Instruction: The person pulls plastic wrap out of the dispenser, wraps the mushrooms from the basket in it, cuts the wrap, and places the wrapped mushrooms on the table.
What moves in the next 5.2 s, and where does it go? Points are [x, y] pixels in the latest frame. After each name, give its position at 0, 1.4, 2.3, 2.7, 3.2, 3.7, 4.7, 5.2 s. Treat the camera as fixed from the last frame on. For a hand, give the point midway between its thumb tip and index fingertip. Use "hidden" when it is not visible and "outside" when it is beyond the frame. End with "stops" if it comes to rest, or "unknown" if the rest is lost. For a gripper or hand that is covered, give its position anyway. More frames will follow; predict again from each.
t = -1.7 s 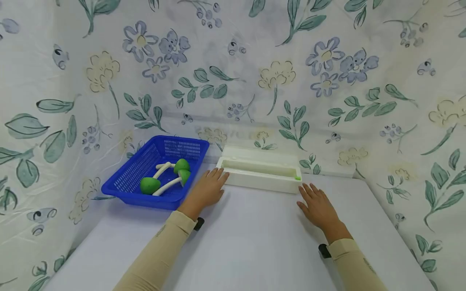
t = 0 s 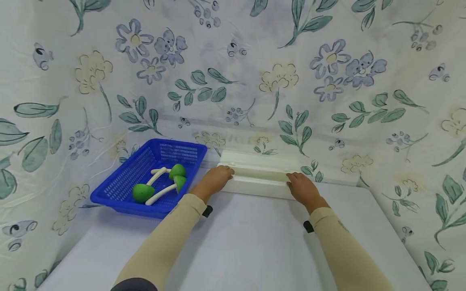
clear plastic wrap sheet: hidden [261, 166] [261, 157] [262, 153] [263, 149] [264, 145] [265, 141] [265, 155]
left hand: [221, 176] [221, 161] [220, 143] [219, 137] [219, 127] [217, 118] [214, 109] [206, 138]
right hand: [274, 179] [278, 172] [283, 153] [286, 146] [288, 135] [293, 127] [303, 119] [308, 150]

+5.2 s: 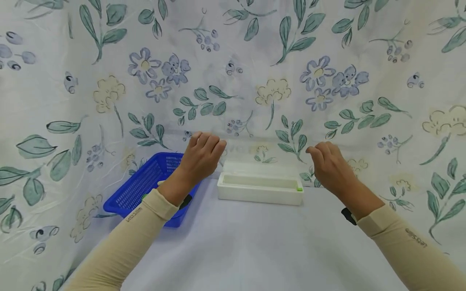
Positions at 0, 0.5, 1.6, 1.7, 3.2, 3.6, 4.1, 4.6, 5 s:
clear plastic wrap sheet: [262, 158] [262, 194] [261, 234] stops
left hand: [209, 144] [206, 194] [211, 273] [211, 275] [196, 226] [181, 195] [168, 185] [167, 195] [166, 197]
right hand: [299, 151] [300, 208] outside outside [288, 235] [289, 204] [290, 192] [287, 188] [286, 185]

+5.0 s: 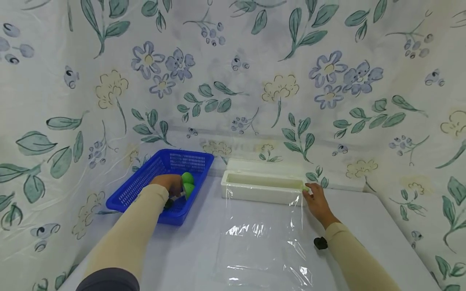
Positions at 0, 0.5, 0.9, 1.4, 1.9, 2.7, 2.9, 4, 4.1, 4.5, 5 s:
green-capped mushroom with white stem: [185, 192] [186, 192] [185, 192] [184, 189] [187, 181] [193, 165] [196, 163] [225, 173] [229, 176] [238, 186] [250, 203]
left hand: [169, 195] [168, 196] [169, 195] [169, 193] [173, 181] [176, 163] [179, 160] [205, 172] [208, 174] [218, 185] [229, 200]

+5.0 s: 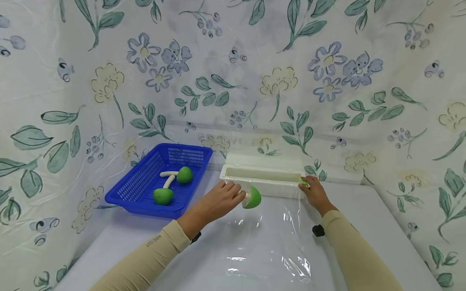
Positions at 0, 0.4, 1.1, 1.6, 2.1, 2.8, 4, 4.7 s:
green-capped mushroom with white stem: [248, 197] [261, 214] [276, 235] [278, 243] [276, 244] [275, 242] stops
left hand: [227, 194] [240, 208] [254, 228] [258, 236] [254, 238] [245, 238] [215, 266] [214, 256]
right hand: [288, 180] [288, 180] [288, 180] [288, 180] [288, 180] [292, 184] [287, 272] [292, 265]

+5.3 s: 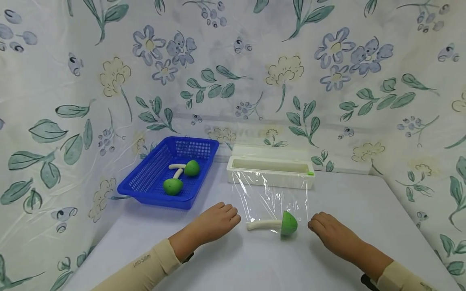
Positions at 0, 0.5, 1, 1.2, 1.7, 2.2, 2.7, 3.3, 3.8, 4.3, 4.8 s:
clear plastic wrap sheet: [272, 203] [270, 202] [270, 202] [270, 200] [269, 200] [269, 197] [269, 193] [270, 192] [270, 188] stops
green-capped mushroom with white stem: [281, 224] [280, 215] [279, 214] [277, 212] [278, 213] [278, 207] [275, 200] [276, 198] [276, 192] stops
left hand: [222, 218] [228, 206] [231, 215] [231, 218] [234, 215] [234, 206] [233, 200] [239, 201] [243, 193] [243, 191] [248, 185]
right hand: [296, 227] [289, 213] [285, 213] [282, 211] [283, 216] [283, 208] [280, 199] [273, 198] [273, 189] [272, 186] [294, 177]

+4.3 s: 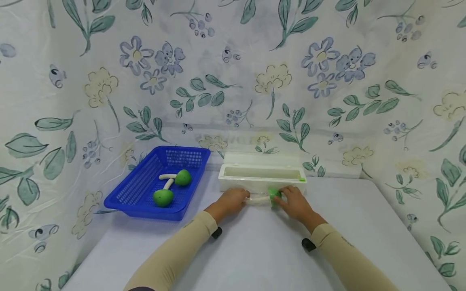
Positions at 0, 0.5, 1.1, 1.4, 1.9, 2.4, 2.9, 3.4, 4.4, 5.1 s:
clear plastic wrap sheet: [262, 196] [265, 194] [285, 199] stops
small green slide cutter: [302, 179] [302, 179] [302, 179] [302, 179] [304, 180] [303, 179] [302, 179] [299, 177] [266, 174] [244, 174]
left hand: [236, 199] [240, 193] [270, 182] [280, 179] [290, 179] [289, 179] [286, 179] [285, 178] [253, 177] [230, 176]
right hand: [264, 193] [286, 183] [286, 178] stops

